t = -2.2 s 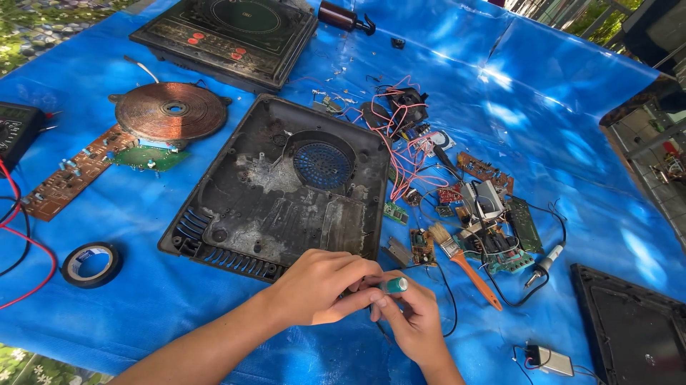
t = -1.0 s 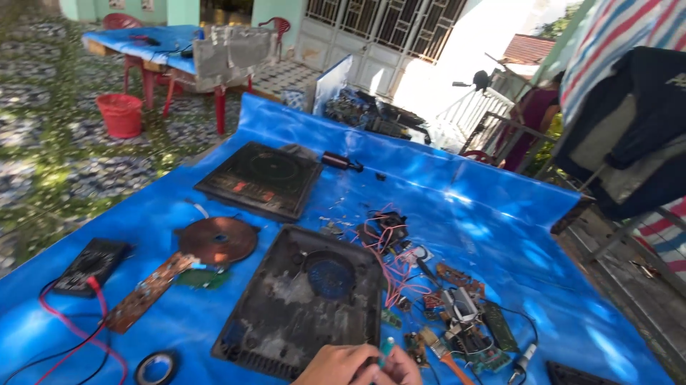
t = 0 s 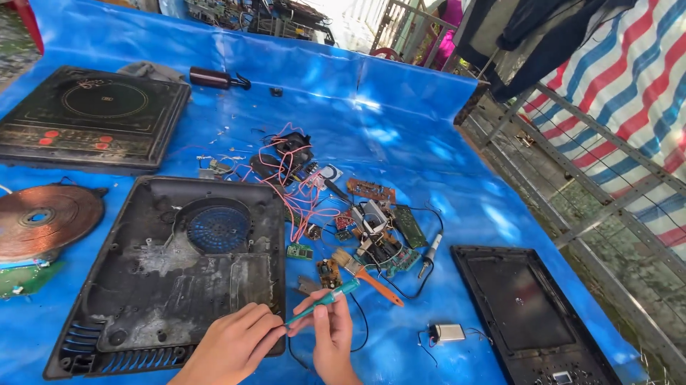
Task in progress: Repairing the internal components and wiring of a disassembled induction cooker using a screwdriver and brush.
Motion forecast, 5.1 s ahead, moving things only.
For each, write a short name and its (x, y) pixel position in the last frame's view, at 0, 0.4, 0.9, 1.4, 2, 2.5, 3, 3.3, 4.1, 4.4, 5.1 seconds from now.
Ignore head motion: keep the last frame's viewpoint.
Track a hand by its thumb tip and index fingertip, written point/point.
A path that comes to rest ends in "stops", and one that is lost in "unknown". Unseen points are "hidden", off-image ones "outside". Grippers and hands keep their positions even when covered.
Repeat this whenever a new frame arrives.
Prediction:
left hand: (281, 335)/(282, 328) (279, 332)/(281, 328) (273, 334)/(275, 326) (271, 329)/(270, 327) (282, 336)/(275, 341) (277, 329)/(270, 333) (291, 339)/(287, 337) (287, 338)/(290, 331) (281, 334)/(291, 319) stops
right hand: (318, 306)/(310, 297) (321, 308)/(312, 305) (311, 309)/(306, 307) (314, 309)/(309, 309) (320, 316)/(308, 315) (328, 308)/(313, 304) (330, 299)/(312, 300) (330, 305)/(313, 305) (328, 307)/(311, 307) stops

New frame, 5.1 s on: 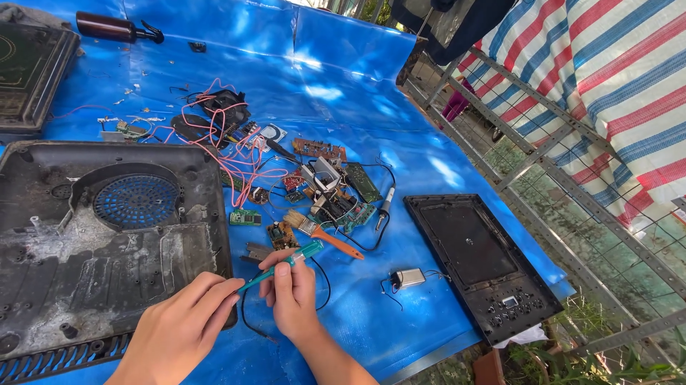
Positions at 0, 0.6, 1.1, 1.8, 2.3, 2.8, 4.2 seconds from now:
teal screwdriver: (280, 267) (279, 268) (278, 268) (278, 267) (278, 267) (281, 268) (256, 263)
left hand: (231, 301)/(241, 284) (230, 301)/(240, 284) (229, 300)/(238, 282) (223, 300)/(238, 277) (224, 299)/(242, 276) (226, 300)/(240, 281) outside/(221, 301)
right hand: (280, 264)/(262, 270) (280, 264)/(262, 269) (279, 266)/(261, 270) (278, 265)/(262, 271) (280, 265)/(263, 273) (283, 264)/(269, 270) (246, 271)/(251, 246)

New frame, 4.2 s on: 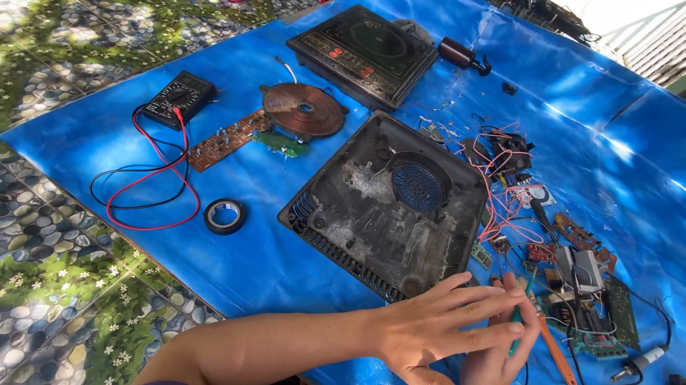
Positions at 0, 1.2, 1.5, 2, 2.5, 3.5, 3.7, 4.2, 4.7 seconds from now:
teal screwdriver: (519, 312) (575, 323) (537, 310) (491, 296) (520, 343) (534, 347) (516, 351) (493, 338) (492, 335)
small gray notched plastic piece: (481, 292) (481, 292) (481, 292) (481, 296) (485, 298) (457, 299) (452, 294) (449, 287) (448, 284)
left hand: outside/(513, 328) (486, 331)/(495, 251) (486, 335)/(500, 267) (478, 314)/(487, 259) (479, 331)/(482, 264) (476, 332)/(460, 290) (475, 322)/(461, 287) (472, 305)/(457, 276) (474, 300)/(452, 273)
right hand: (514, 313)/(516, 293) (568, 333)/(569, 302) (529, 309)/(530, 299) (472, 302)/(503, 271) (489, 318)/(512, 307) (540, 362)/(522, 327) (513, 360)/(509, 335) (487, 339)/(479, 323) (485, 334)/(480, 321)

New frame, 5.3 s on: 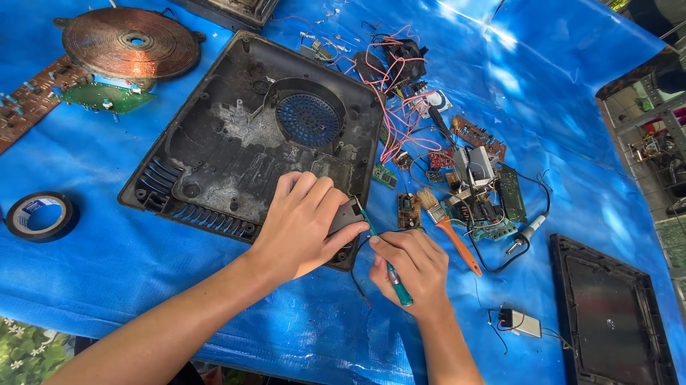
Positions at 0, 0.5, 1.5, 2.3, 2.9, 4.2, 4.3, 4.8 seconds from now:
teal screwdriver: (385, 257) (378, 258) (407, 249) (384, 258) (397, 255) (376, 255) stops
small gray notched plastic piece: (345, 219) (340, 215) (345, 215) (339, 211) (346, 209) (353, 202) stops
left hand: (367, 225)/(337, 207) (363, 224)/(329, 210) (357, 231)/(353, 202) (357, 226)/(345, 201) (353, 226)/(350, 196) (354, 213)/(349, 192) (358, 213)/(352, 191) (360, 212)/(354, 190)
right hand: (377, 250)/(372, 245) (367, 250)/(365, 244) (405, 239)/(391, 232) (373, 258)/(376, 245) (391, 253)/(387, 243) (366, 246)/(366, 235) stops

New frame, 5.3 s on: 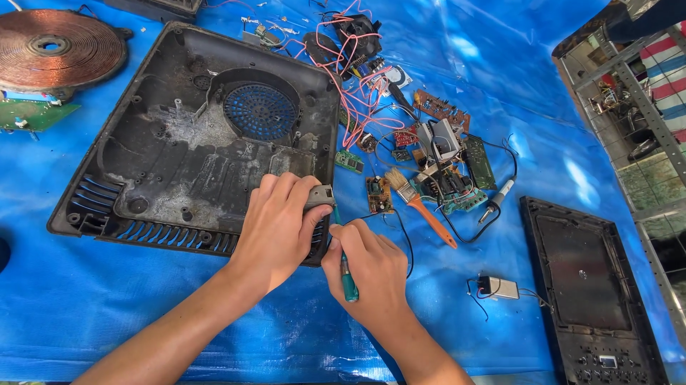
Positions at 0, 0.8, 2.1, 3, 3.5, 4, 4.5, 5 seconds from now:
teal screwdriver: (343, 252) (343, 250) (349, 263) (357, 251) (339, 255) (336, 254) (336, 245) (407, 215)
small gray notched plastic piece: (319, 197) (322, 197) (288, 192) (274, 180) (274, 186) (270, 188) (280, 183) (288, 182)
left hand: (325, 208)/(318, 186) (329, 205)/(320, 187) (308, 201)/(299, 175) (294, 187)/(283, 165) (299, 197)/(284, 163) (303, 200)/(285, 169) (302, 192)/(285, 166) (300, 192)/(286, 161)
right hand: (332, 240)/(332, 237) (332, 237)/(333, 238) (342, 259)/(340, 249) (359, 233)/(343, 232) (345, 255)/(329, 234) (338, 261)/(332, 238) (330, 245)/(325, 227) (384, 201)/(386, 191)

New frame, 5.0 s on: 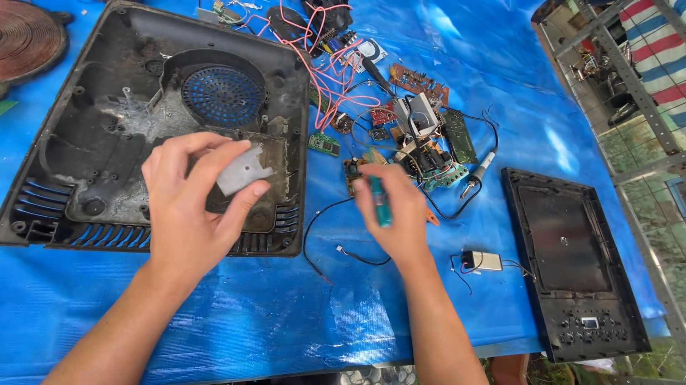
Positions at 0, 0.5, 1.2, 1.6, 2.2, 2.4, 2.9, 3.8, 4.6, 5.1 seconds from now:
teal screwdriver: (378, 198) (327, 239) stops
small gray notched plastic piece: (243, 171) (281, 202) (303, 243) (368, 203) (336, 166) (319, 161) stops
orange-handled paintbrush: (413, 198) (413, 198) (413, 198) (413, 198) (413, 198) (413, 198) (397, 187) (384, 174) stops
left hand: (266, 181)/(246, 148) (295, 227)/(267, 160) (327, 282)/(318, 217) (298, 264)/(276, 179) (279, 230)/(265, 169) (277, 224)/(262, 168) (277, 214)/(265, 170) stops
right hand: (359, 183)/(361, 173) (352, 199)/(345, 173) (301, 244)/(299, 219) (348, 216)/(361, 197) (332, 174)/(348, 157) (337, 178)/(348, 163) (391, 191)/(399, 190) (367, 178)/(375, 179) (357, 209)/(356, 189) (363, 195)/(358, 189)

